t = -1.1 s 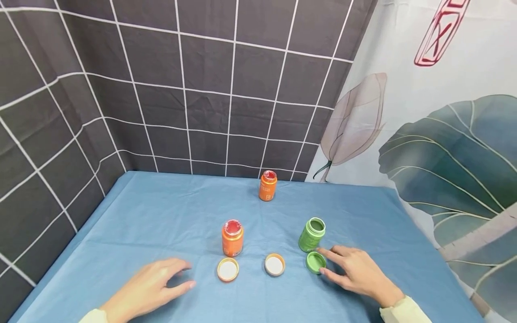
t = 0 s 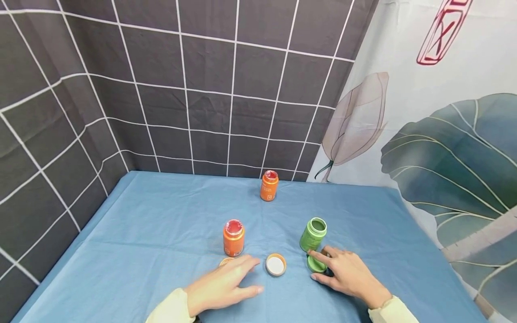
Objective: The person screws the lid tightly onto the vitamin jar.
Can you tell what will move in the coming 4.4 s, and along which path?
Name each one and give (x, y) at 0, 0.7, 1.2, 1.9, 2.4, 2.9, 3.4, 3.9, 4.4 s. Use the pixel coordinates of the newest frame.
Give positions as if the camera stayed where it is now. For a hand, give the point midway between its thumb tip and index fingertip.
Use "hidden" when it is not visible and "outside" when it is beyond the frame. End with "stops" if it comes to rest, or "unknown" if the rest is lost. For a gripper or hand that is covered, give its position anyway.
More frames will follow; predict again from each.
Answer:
green jar lid: (317, 263) (322, 265) (336, 249) (340, 217) (326, 216) (319, 219) (320, 223) stops
left hand: (265, 278) (297, 259) (307, 243) (316, 235) (320, 230) (322, 233) stops
right hand: (313, 267) (319, 268) (331, 244) (339, 218) (330, 217) (323, 225) (325, 227) (319, 225) (320, 226)

